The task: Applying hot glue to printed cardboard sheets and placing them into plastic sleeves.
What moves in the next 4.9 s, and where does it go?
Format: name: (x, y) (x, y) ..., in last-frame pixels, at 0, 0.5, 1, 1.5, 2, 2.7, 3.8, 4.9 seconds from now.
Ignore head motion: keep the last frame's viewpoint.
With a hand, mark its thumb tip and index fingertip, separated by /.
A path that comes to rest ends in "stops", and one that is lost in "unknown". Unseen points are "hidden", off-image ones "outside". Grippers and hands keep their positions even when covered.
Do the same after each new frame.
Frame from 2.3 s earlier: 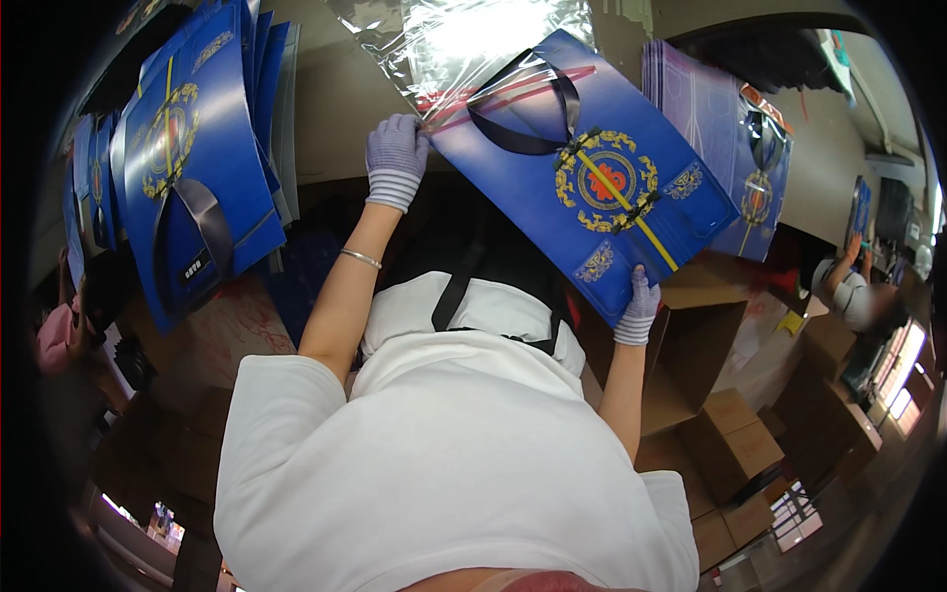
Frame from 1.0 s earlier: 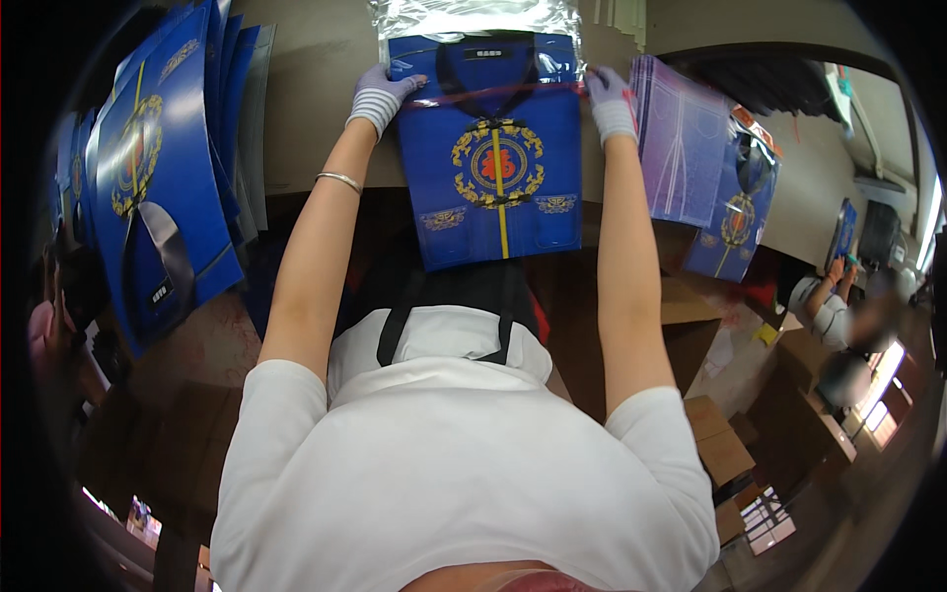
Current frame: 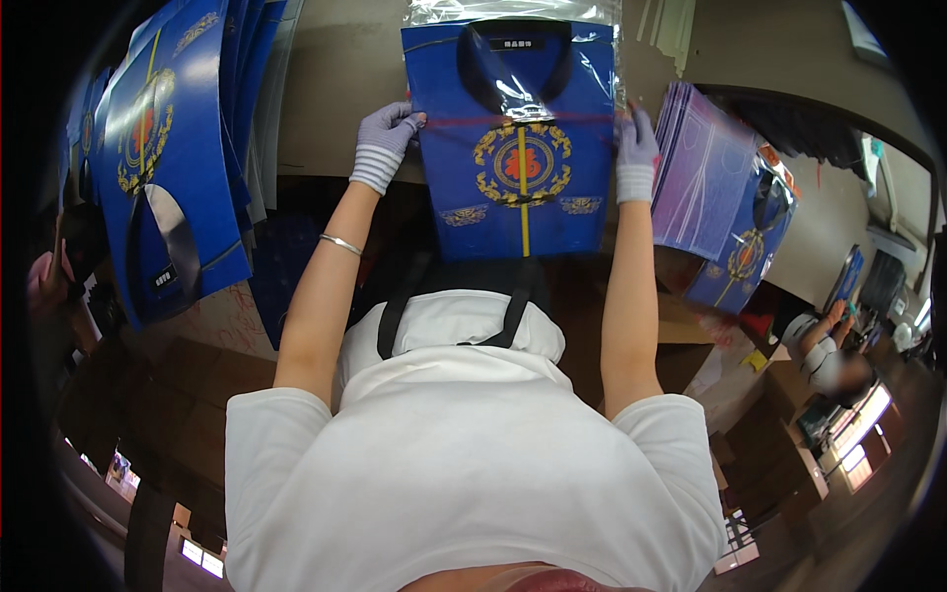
blue printed cardboard shirt: (518, 148) (511, 145) (515, 148) (508, 145) (507, 137) (732, 115) (550, 44) (525, 91)
clear plastic sleeve with red trim: (512, 56) (517, 60) (512, 70) (516, 73) (507, 124) (732, 115) (550, 44) (525, 91)
purple printed cardboard trousers: (710, 178) (710, 178) (710, 178) (710, 178) (710, 178) hidden (637, 257) (526, 69)
left hand: (421, 112)/(417, 108) (413, 120)/(412, 121) (419, 154)/(412, 154) (412, 90)/(407, 82) (416, 245)/(419, 240) (486, 72)/(488, 41) (560, 117)/(558, 110) (495, 162)/(500, 153)
right hand: (621, 116)/(620, 107) (604, 130)/(606, 124) (608, 116)/(612, 107) (600, 144)/(602, 133) (561, 260)/(557, 254) (720, 238)/(729, 228) (587, 337)/(581, 331) (493, 154)/(486, 140)

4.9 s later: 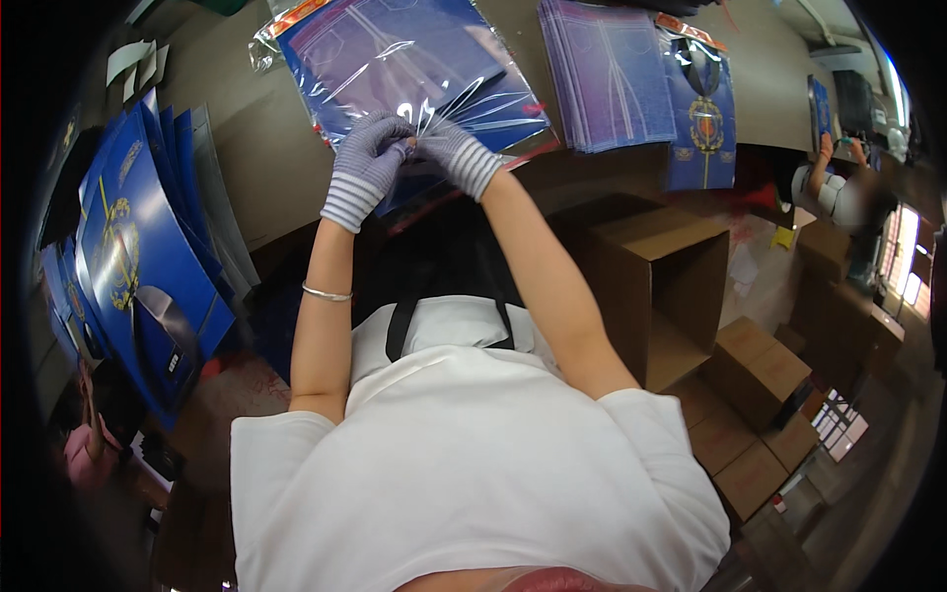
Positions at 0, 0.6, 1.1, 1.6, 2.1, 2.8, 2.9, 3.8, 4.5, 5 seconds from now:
blue printed cardboard shirt: (414, 81) (411, 106) (418, 106) (461, 88) (461, 101) (409, 114) (410, 116) (367, 130) (438, 65) (753, 149)
clear plastic sleeve with red trim: (414, 81) (411, 106) (418, 106) (461, 88) (461, 101) (409, 114) (410, 116) (367, 130) (436, 57) (753, 149)
purple printed cardboard trousers: (400, 62) (399, 79) (412, 77) (443, 86) (451, 85) (426, 95) (424, 95) (386, 112) (432, 92) (642, 74)
left hand: (408, 145)/(409, 136) (359, 167)/(368, 169) (354, 206)/(363, 213) (383, 211)/(404, 231) (435, 205)/(445, 224) (378, 201)/(397, 204) (377, 195)/(394, 197) (321, 197)/(353, 183) (268, 193)/(295, 169) (295, 190)/(306, 183)
right hand: (401, 138)/(394, 133) (532, 239)/(528, 234) (375, 215)/(373, 205) (501, 189)/(502, 183) (533, 185)/(536, 197) (405, 207)/(401, 189) (396, 210)/(392, 197) (441, 231)/(432, 223) (521, 127)/(536, 90) (745, 101)/(738, 92)

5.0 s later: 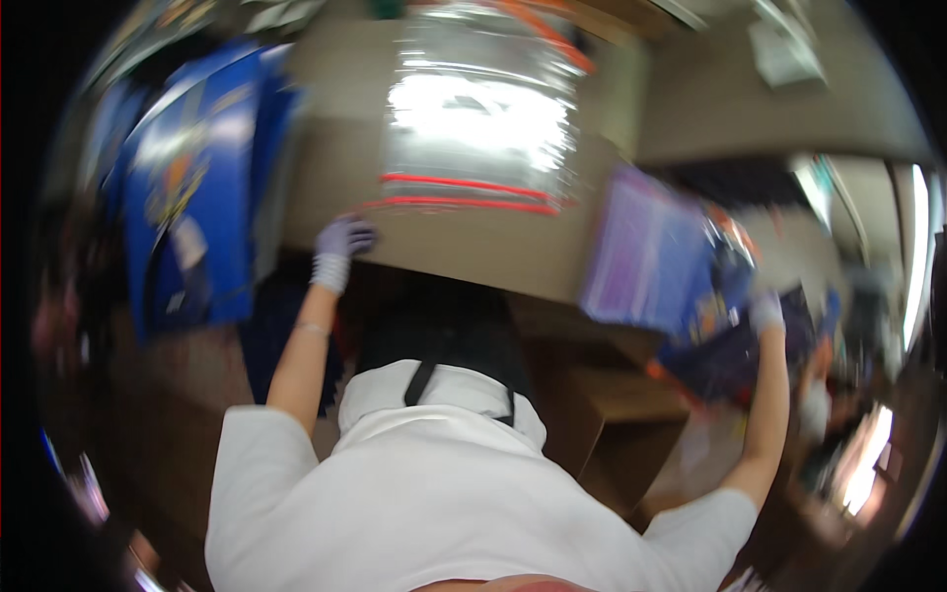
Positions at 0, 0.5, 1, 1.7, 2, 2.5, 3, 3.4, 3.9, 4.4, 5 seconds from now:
blue printed cardboard shirt: (740, 352) (713, 307) stops
clear plastic sleeve with red trim: (740, 352) (729, 301) stops
purple printed cardboard trousers: (666, 267) (736, 292) stops
blue printed cardboard shirt: (185, 200) (185, 200) (185, 200) (321, 292) (557, 323) (652, 341) (638, 327) (647, 331) (624, 312) (638, 302) (597, 327)
clear plastic sleeve with red trim: (481, 107) (481, 107) (481, 107) (481, 107) (481, 107) (481, 107) (487, 94) (474, 89) (428, 109) (488, 149) (476, 137)
left hand: (347, 217)/(358, 215) (227, 297)/(269, 269) (236, 313)/(273, 294) (243, 479)/(242, 467) (337, 398)/(338, 380) (669, 562)/(687, 539) (500, 74)/(490, 59) (433, 74)/(435, 64) (438, 144)/(436, 131) (473, 252)/(478, 236) (485, 196)/(480, 200)
right hand: (752, 310)/(750, 299) (571, 210)/(561, 203) (415, 265)/(405, 262) (532, 257)/(483, 237) (625, 389)/(618, 354) (609, 399)/(615, 389) (600, 397)/(604, 394) (606, 412)/(613, 404) (588, 406)/(600, 396) (601, 383)/(612, 377) (574, 427)/(589, 421)

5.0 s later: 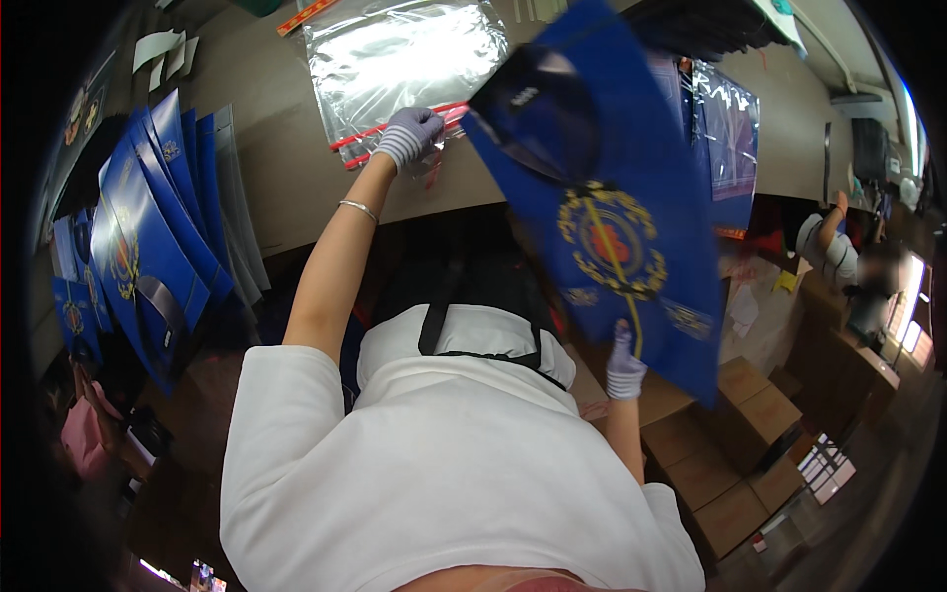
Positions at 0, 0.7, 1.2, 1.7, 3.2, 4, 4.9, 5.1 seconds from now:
blue printed cardboard shirt: (607, 207) (567, 291) (477, 286) (455, 302) (453, 241) (461, 200) (451, 183) (452, 185)
clear plastic sleeve with red trim: (407, 71) (395, 87) (382, 94) (389, 87) (383, 101) (401, 80) (413, 69) (424, 87)
left hand: (440, 122)/(437, 129) (391, 133)/(389, 128) (387, 165)/(383, 156) (359, 158)/(360, 152) (329, 202)/(322, 193) (347, 165)/(349, 164) (354, 139)/(353, 137) (357, 151)/(354, 149)
right hand: (620, 323)/(633, 313) (665, 338)/(666, 313) (592, 314)/(588, 285) (590, 312)/(583, 286) (560, 290)/(565, 265) (533, 271)/(537, 253) (515, 78)/(521, 74) (536, 119)/(540, 118)

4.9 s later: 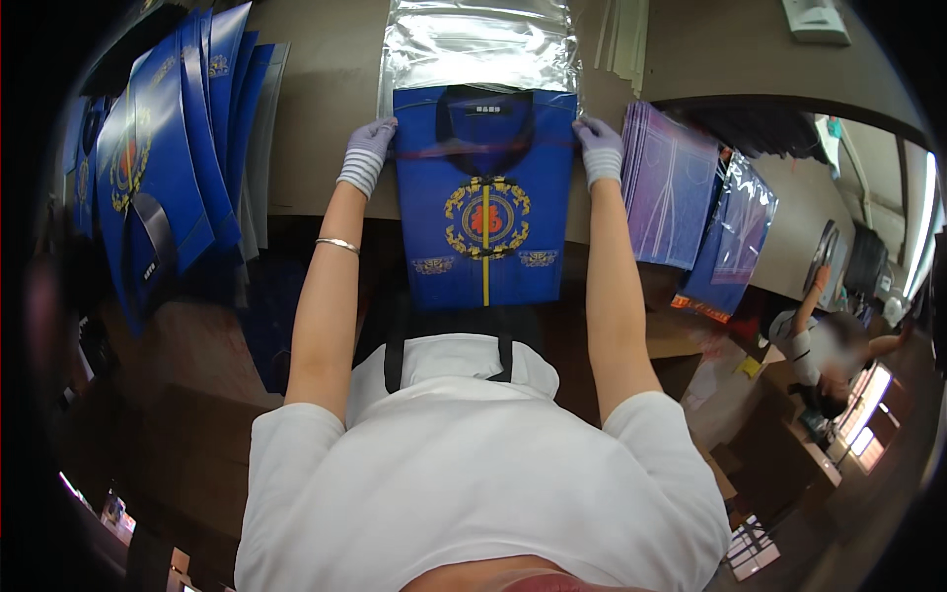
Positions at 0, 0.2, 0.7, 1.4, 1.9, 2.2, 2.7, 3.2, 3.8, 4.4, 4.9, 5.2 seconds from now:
blue printed cardboard shirt: (485, 203) (488, 206) (486, 208) (483, 149) (502, 130) (516, 127) (486, 131) (452, 157) (438, 155) (425, 165) (418, 165) (414, 156)
clear plastic sleeve with red trim: (482, 77) (487, 99) (487, 197) (483, 148) (501, 129) (515, 126) (485, 130) (452, 156) (439, 154) (426, 165) (419, 165) (414, 155)
purple printed cardboard trousers: (673, 189) (673, 189) (673, 189) (673, 189) (660, 208) (656, 302) (543, 276) (470, 112) (458, 119) (452, 128) (451, 123) (446, 117)
left hand: (398, 125)/(396, 121) (398, 138)/(395, 134) (400, 303)/(398, 301) (431, 286)/(438, 284) (490, 207)/(490, 196) (499, 182)/(498, 181) (492, 186)/(494, 178) (455, 207)/(463, 197) (385, 230)/(398, 237) (383, 234)/(389, 238) (364, 227)/(371, 231) (370, 227)/(387, 240)
right hand: (571, 118)/(577, 116) (577, 164)/(580, 163) (535, 322)/(533, 322) (477, 242)/(478, 226) (627, 258)/(614, 267) (618, 366)/(619, 356) (514, 341)/(507, 341) (462, 207)/(465, 193) (404, 253)/(403, 241) (397, 255)/(396, 240) (568, 255)/(573, 246) (663, 340)/(671, 335)

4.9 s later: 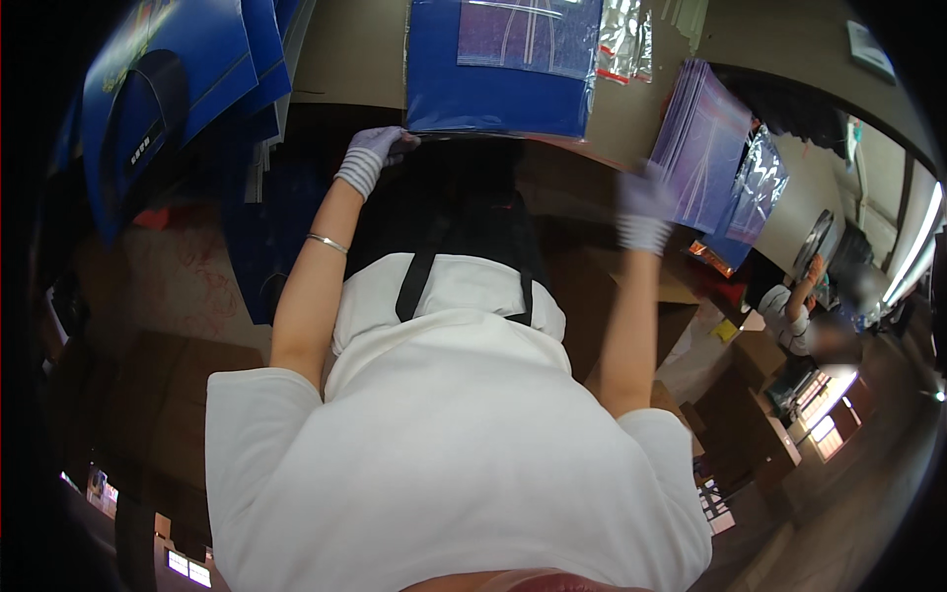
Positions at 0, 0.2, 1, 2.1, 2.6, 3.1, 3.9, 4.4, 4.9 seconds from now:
blue printed cardboard shirt: (500, 62) (502, 50) (557, 3) (763, 205) (777, 212) stops
clear plastic sleeve with red trim: (500, 62) (502, 50) outside (762, 201) (778, 208) stops
purple printed cardboard trousers: (528, 33) (531, 22) outside hidden hidden hidden hidden hidden hidden
blue printed cardboard shirt: (163, 81) (163, 81) (163, 81) (141, 51) outside (798, 198) (701, 193) (625, 150) (628, 219)
left hand: (401, 129)/(407, 135) (412, 127)/(427, 144) (330, 70)/(366, 53) (257, 85)/(225, 38) unknown
right hand: (625, 182)/(631, 174) (689, 280)/(695, 277) (554, 51)/(571, 55) (735, 200)/(744, 191) (646, 143)/(562, 123) (688, 265)/(703, 253) (657, 294)/(669, 289) (628, 250)/(631, 240) (668, 306)/(665, 285)

